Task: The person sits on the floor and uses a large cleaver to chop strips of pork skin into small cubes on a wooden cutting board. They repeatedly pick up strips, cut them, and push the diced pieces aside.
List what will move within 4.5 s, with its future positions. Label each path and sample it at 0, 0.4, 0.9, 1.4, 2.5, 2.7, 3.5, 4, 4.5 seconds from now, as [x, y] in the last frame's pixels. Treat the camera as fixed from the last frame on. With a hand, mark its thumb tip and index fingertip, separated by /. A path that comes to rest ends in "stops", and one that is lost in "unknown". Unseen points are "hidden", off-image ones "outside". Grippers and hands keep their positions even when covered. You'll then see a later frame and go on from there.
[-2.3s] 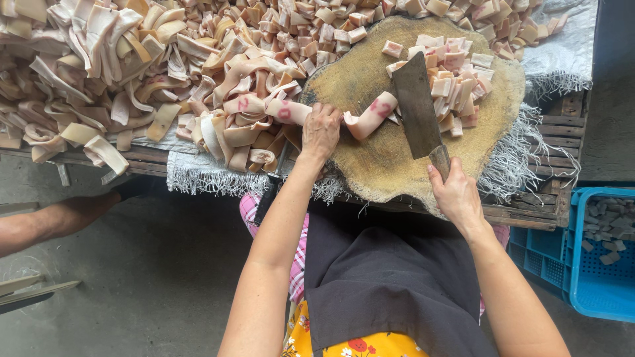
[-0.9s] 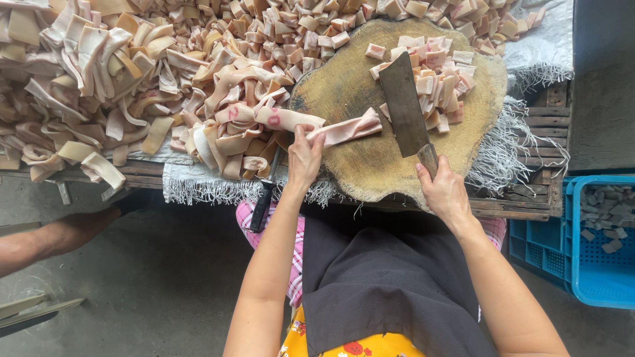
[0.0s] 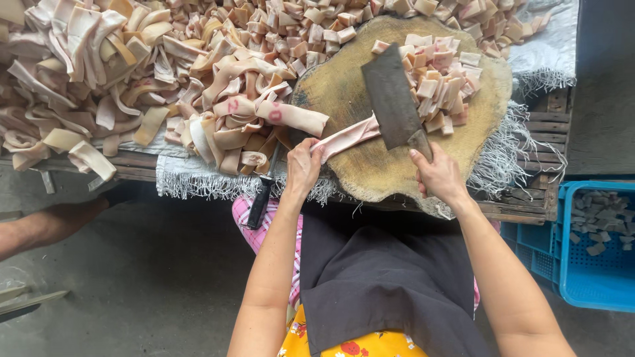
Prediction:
large metal cleaver: [393, 99] [427, 61] [408, 57] [386, 92] [358, 99] [374, 80] [391, 61] [372, 86] [436, 93]
left hand: [321, 144]/[318, 141] [320, 147]/[317, 144] [322, 141]/[319, 138] [322, 141]/[320, 136] [338, 131]/[333, 126] [341, 130]/[337, 126] [336, 126]/[336, 120] [342, 132]/[343, 127] [363, 120]/[364, 98]
right hand: [411, 151]/[417, 153] [420, 140]/[432, 131] [419, 133]/[434, 126] [410, 148]/[426, 144] [384, 156]/[399, 153] [395, 145]/[409, 140] [396, 150]/[411, 139] [391, 148]/[399, 151] [436, 170]/[448, 168]

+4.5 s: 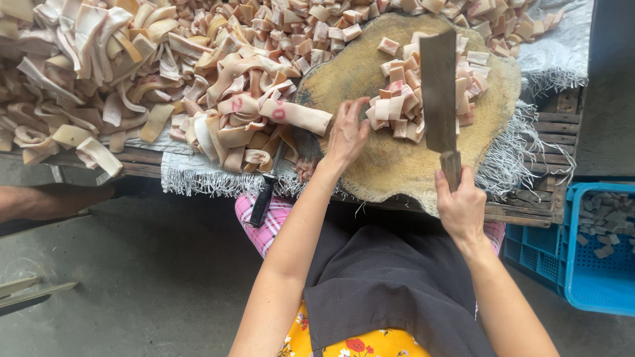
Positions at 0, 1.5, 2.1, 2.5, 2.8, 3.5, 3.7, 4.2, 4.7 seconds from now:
large metal cleaver: [439, 94] [427, 116] [412, 108] [405, 92] [356, 61] [399, 104] [407, 106] [381, 76] [369, 89]
long pork skin strip with red stamp: [292, 114] [267, 111] [321, 59] [362, 127] [353, 121] [369, 128] [374, 132] [339, 120] [335, 125]
left hand: [365, 120]/[366, 98] [257, 109]/[252, 104] [267, 51]/[270, 31] [280, 144]/[277, 140] [282, 152]/[278, 148] [315, 114]/[309, 101] [354, 114]/[347, 103] [313, 129]/[308, 123] [313, 130]/[309, 125]
right hand: [437, 172]/[450, 170] [428, 191]/[439, 188] [426, 166]/[437, 172] [421, 156]/[432, 155] [374, 146]/[388, 136] [421, 165]/[438, 159] [423, 167]/[440, 164] [408, 155]/[421, 147] [396, 148]/[410, 141]

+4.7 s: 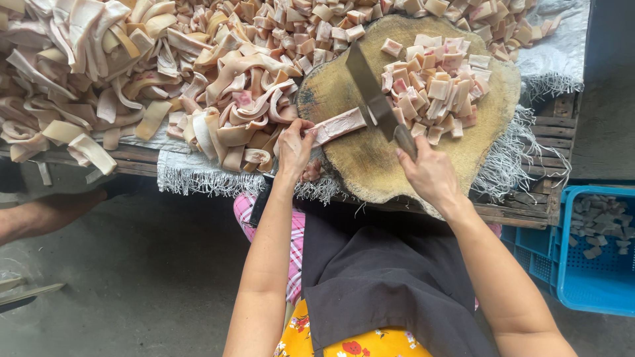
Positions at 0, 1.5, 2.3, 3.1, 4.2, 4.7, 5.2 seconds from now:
large metal cleaver: [372, 91] [356, 88] [362, 105] [414, 128] [350, 103] [389, 64] [373, 74]
long pork skin strip with red stamp: [337, 126] [354, 126] [353, 132] [369, 108] [347, 128] [345, 128] [338, 130]
left hand: [314, 131]/[310, 126] [338, 129]/[334, 126] [342, 130]/[340, 126] [360, 99]/[361, 91] [338, 127]/[333, 123] [335, 130]/[329, 124] [335, 129]/[330, 116]
right hand: [399, 149]/[412, 143] [376, 157]/[392, 149] [388, 162]/[400, 159] [424, 193]/[435, 187] [378, 160]/[394, 152] [391, 151]/[408, 140] [389, 154]/[400, 151]

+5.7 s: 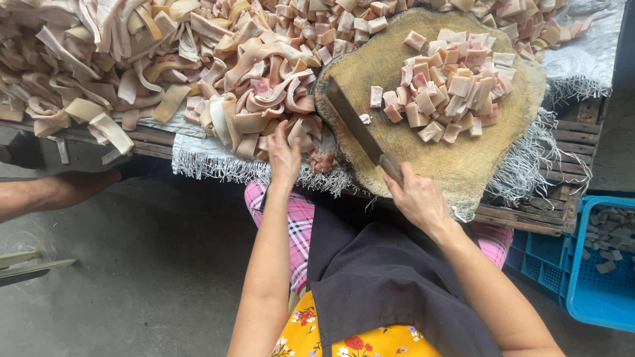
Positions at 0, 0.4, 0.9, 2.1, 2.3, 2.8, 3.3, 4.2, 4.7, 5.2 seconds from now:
large metal cleaver: [354, 124] [431, 107] [428, 110] [449, 63] [387, 101] [440, 65] [410, 72] [408, 140] [439, 74] [401, 106]
pale pink pork skin strip: [303, 130] [302, 139] [376, 111] [372, 127] [369, 128] [368, 129] [374, 129] [355, 134] [375, 140] [372, 135]
left hand: [300, 136]/[283, 121] [286, 134]/[289, 136] [351, 118]/[356, 121] [351, 129]/[346, 129] [350, 129]/[345, 130] [354, 127]/[349, 128] [359, 128]/[354, 128] [346, 130]/[343, 128] [357, 140]/[351, 133] [358, 140]/[353, 136]
right hand: [388, 176]/[401, 169] [446, 168]/[463, 165] [444, 169]/[456, 172] [445, 140]/[461, 132] [406, 158]/[421, 150] [432, 149]/[450, 142] [428, 150]/[441, 144] [433, 197]/[447, 194] [440, 170]/[455, 160] [425, 177]/[436, 173]

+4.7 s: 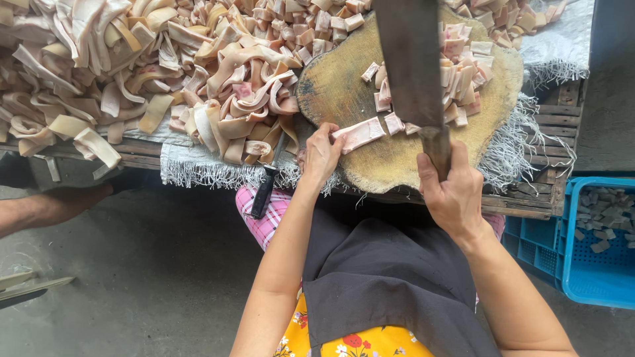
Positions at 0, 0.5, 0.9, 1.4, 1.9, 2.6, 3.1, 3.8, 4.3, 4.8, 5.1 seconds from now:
large metal cleaver: [412, 64] [379, 98] [403, 69] [381, 93] [372, 117] [361, 128] [343, 104] [395, 90] [373, 112] [348, 128] [335, 107]
pale pink pork skin strip: [358, 135] [355, 129] [351, 132] [352, 132] [349, 135] [350, 144] [355, 150] [370, 149] [356, 138] [352, 145] [346, 142]
left hand: [341, 136]/[335, 129] [342, 135]/[337, 132] [330, 134]/[327, 130] [334, 131]/[332, 127] [337, 129]/[335, 126] [334, 129]/[332, 123] [347, 142]/[348, 136] [369, 159]/[377, 137] [356, 150]/[346, 131] [340, 149]/[332, 127] [349, 148]/[343, 137]
right hand: [420, 160]/[435, 149] [408, 167]/[420, 163] [413, 161]/[430, 148] [412, 170]/[424, 164] [403, 171]/[415, 167] [393, 186]/[407, 177] [372, 159]/[388, 152] [414, 161]/[424, 159] [400, 179]/[411, 171] [381, 183]/[394, 174] [367, 163]/[382, 156]

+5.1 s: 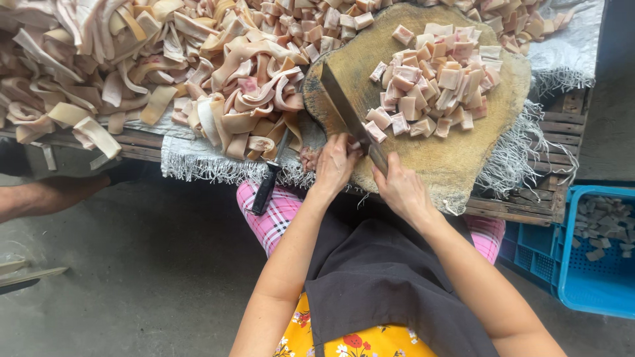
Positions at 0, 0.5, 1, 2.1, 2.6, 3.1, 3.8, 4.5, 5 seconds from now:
large metal cleaver: [345, 109] [417, 75] [402, 119] [418, 117] [414, 78] [395, 88] [375, 118] [385, 65] [365, 92]
tan pork skin strip: [261, 145] [261, 145] [259, 140] [387, 141] [358, 148] [358, 142] [339, 153] [336, 124] [325, 127]
left hand: [357, 151]/[351, 140] [310, 128]/[304, 112] [253, 129]/[256, 131] [368, 166]/[361, 161] [324, 158]/[320, 151] [328, 158]/[325, 152] [309, 160]/[307, 153] [304, 138]/[301, 134] [299, 134]/[296, 130]
right hand: [375, 167]/[390, 160] [421, 164]/[428, 163] [429, 179]/[443, 174] [436, 176]/[450, 175] [429, 173]/[441, 163] [422, 163]/[434, 158] [406, 177]/[414, 173] [404, 148]/[420, 132] [399, 148]/[411, 144]

